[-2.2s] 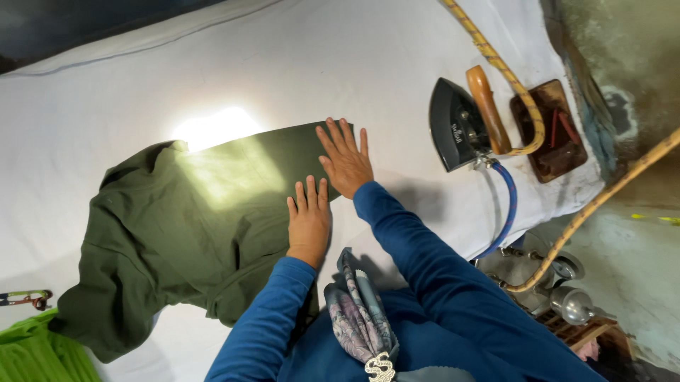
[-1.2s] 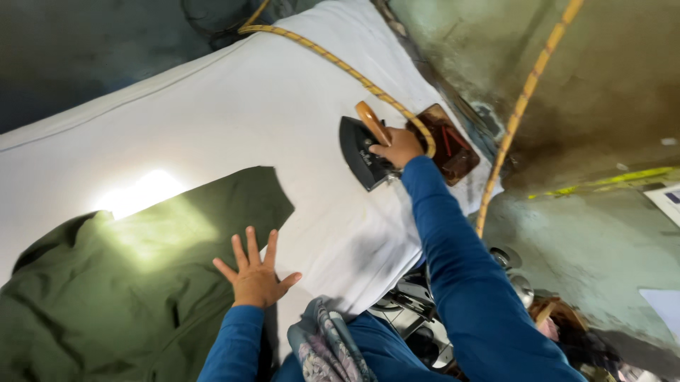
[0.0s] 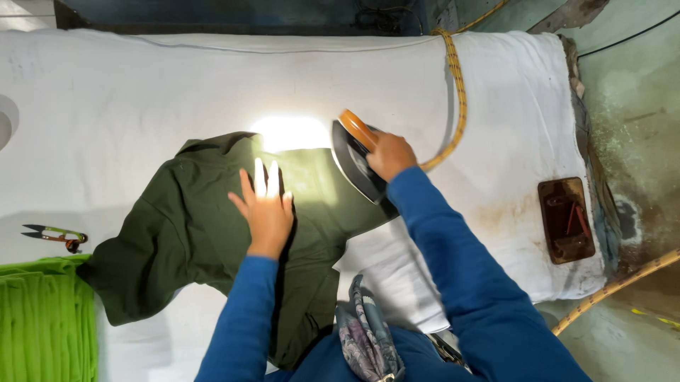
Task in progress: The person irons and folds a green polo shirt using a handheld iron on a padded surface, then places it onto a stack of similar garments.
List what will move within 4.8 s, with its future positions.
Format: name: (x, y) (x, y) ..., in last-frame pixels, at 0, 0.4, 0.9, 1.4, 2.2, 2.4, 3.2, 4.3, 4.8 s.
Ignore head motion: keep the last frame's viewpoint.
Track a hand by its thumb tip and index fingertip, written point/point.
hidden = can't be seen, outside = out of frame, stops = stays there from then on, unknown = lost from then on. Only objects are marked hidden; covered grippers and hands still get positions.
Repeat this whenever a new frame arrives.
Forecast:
dark green polo shirt: (228, 228) (228, 228) (228, 228) (228, 228) (268, 272) (326, 315) (313, 257) (316, 263) (307, 268)
black steam iron with wooden handle: (360, 155) (467, 198) (520, 197) stops
left hand: (290, 202)/(275, 172) (322, 280)/(317, 257) (365, 278)/(365, 250) (374, 258)/(368, 230) (335, 314)/(330, 278) outside (245, 276)/(240, 262) (255, 227)/(261, 218) (260, 211)/(244, 214)
right hand: (377, 161)/(373, 147) (482, 209)/(480, 200) (543, 192)/(544, 191) (498, 169)/(497, 167) (362, 207)/(357, 197) (265, 269)/(261, 213) (400, 200)/(401, 184) (285, 227)/(283, 220) (289, 245)/(292, 241)

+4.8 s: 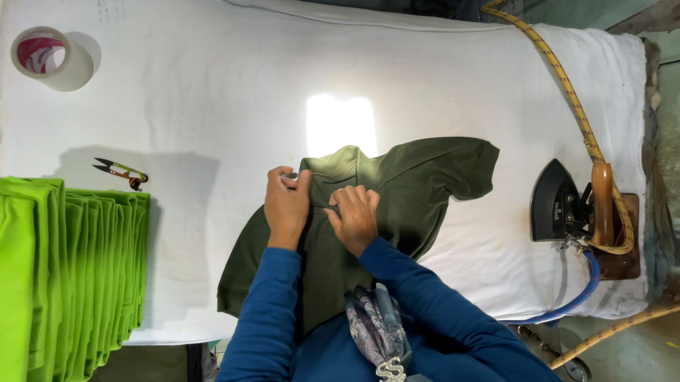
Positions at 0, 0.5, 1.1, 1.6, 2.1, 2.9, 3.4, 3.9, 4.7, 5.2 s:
dark green polo shirt: (340, 242) (343, 243) (347, 225) (347, 229) (352, 256) (410, 68) (511, 136) (676, 247) (368, 155) (361, 168)
left hand: (308, 178)/(291, 179) (313, 181)/(303, 167) (304, 174)/(299, 174) (281, 205)/(273, 201) (280, 255)/(280, 245) unknown
right hand: (330, 216)/(335, 211) (323, 220)/(326, 215) (365, 151)/(368, 153) (406, 167)/(408, 166) (484, 217)/(484, 210) (420, 373)/(414, 353) unknown

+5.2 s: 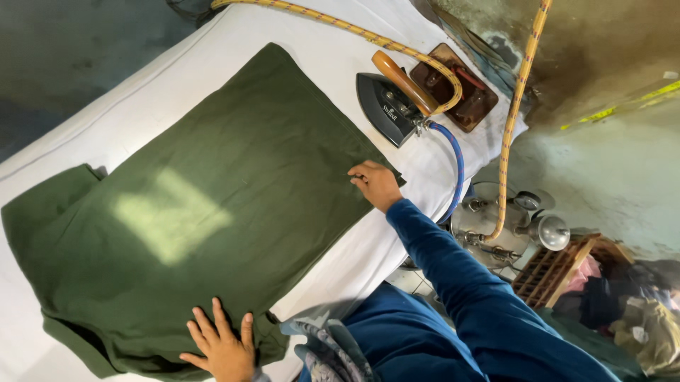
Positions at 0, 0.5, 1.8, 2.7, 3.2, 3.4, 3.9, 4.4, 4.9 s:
dark green polo shirt: (207, 218) (207, 218) (207, 218) (207, 218) (215, 222) (215, 235) (208, 245) (211, 248) (221, 243)
left hand: (251, 321)/(215, 308) (248, 326)/(222, 312) (246, 327)/(220, 314) (241, 330)/(217, 319) (251, 381)/(246, 359) (231, 379)/(214, 374) outside unknown
right hand: (356, 184)/(352, 181) (351, 177)/(350, 179) (431, 252)/(455, 264) (337, 195)/(338, 199) (412, 182)/(411, 180) (397, 179)/(398, 180) (404, 188)/(407, 184) (399, 190)/(405, 183) (358, 193)/(357, 173)

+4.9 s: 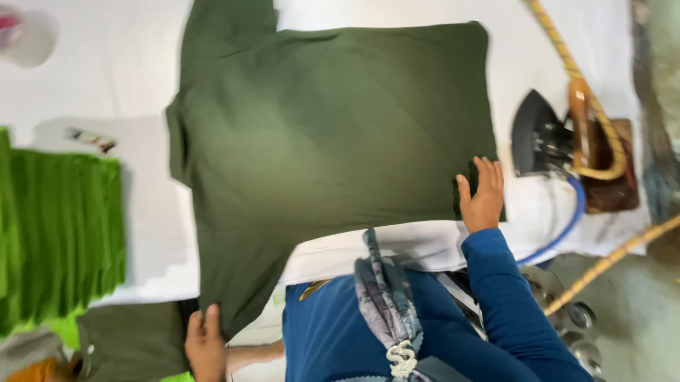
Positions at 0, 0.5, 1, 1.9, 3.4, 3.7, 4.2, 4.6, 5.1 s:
dark green polo shirt: (324, 138) (342, 139) (327, 129) (332, 132) (341, 130) (341, 130) (337, 124) (339, 112) (339, 127)
left hand: (214, 317)/(215, 323) (154, 188)/(160, 185) (177, 117)/(164, 120) (213, 55)/(205, 67) (321, 41)/(320, 23) (322, 41)/(320, 23) (322, 40)/(321, 23) (317, 42)/(313, 34) (318, 49)/(306, 45)
right hand: (467, 185)/(479, 169) (429, 164)/(446, 142) (421, 162)/(433, 139) outside/(308, 26) (476, 76)/(471, 67) (470, 69)/(477, 60) (501, 18)/(499, 15) (491, 33)/(499, 29) (485, 36)/(500, 26)

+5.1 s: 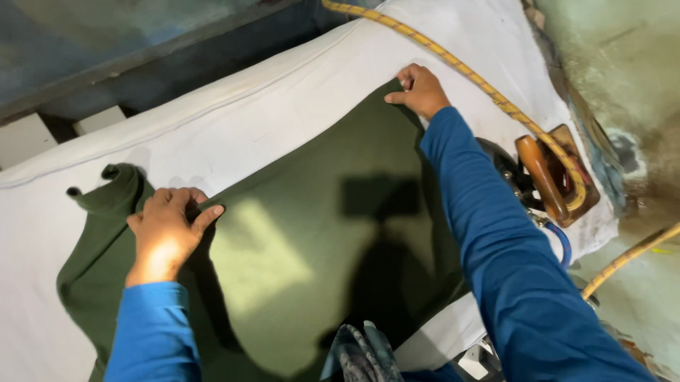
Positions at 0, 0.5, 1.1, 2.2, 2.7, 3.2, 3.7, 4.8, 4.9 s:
dark green polo shirt: (282, 255) (280, 277) (280, 277) (280, 277) (280, 277) (280, 277) (280, 277) (289, 296) (290, 292)
left hand: (218, 216)/(202, 210) (258, 223)/(250, 213) (287, 262)/(252, 228) (307, 342)/(266, 321) outside (271, 352)/(246, 332) (250, 358)/(240, 349) outside outside
right hand: (389, 105)/(399, 88) (362, 146)/(362, 140) (387, 165)/(390, 133) (438, 274)/(450, 245) (405, 286)/(398, 269) (263, 330)/(242, 333) (273, 329)/(245, 327) (281, 330)/(248, 325) (280, 329)/(247, 324)

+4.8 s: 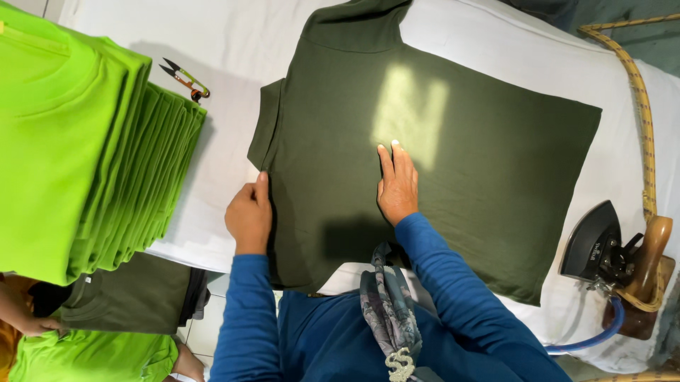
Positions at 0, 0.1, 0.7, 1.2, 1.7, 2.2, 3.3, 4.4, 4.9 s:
dark green polo shirt: (409, 170) (409, 170) (406, 166) (413, 162) (412, 164) (401, 154) (417, 156) stops
black steam iron with wooden handle: (608, 249) (608, 249) (608, 249) (608, 249) (608, 249) (608, 249) (607, 238) (536, 113) (325, 61)
left hand: (266, 182)/(266, 199) (270, 176)/(269, 194) (271, 183)/(256, 185) (263, 215)/(257, 224) (263, 213)/(252, 218) (379, 261)/(382, 252) (416, 225)/(427, 196) (435, 190)/(440, 153) (425, 196)/(425, 167)
right hand: (388, 182)/(381, 155) (388, 182)/(382, 154) (380, 182)/(372, 153) (275, 179)/(274, 174) (422, 221)/(423, 222) (503, 306)/(508, 293) (620, 251)/(639, 238) (561, 121)/(559, 117) (342, 60)/(341, 57)

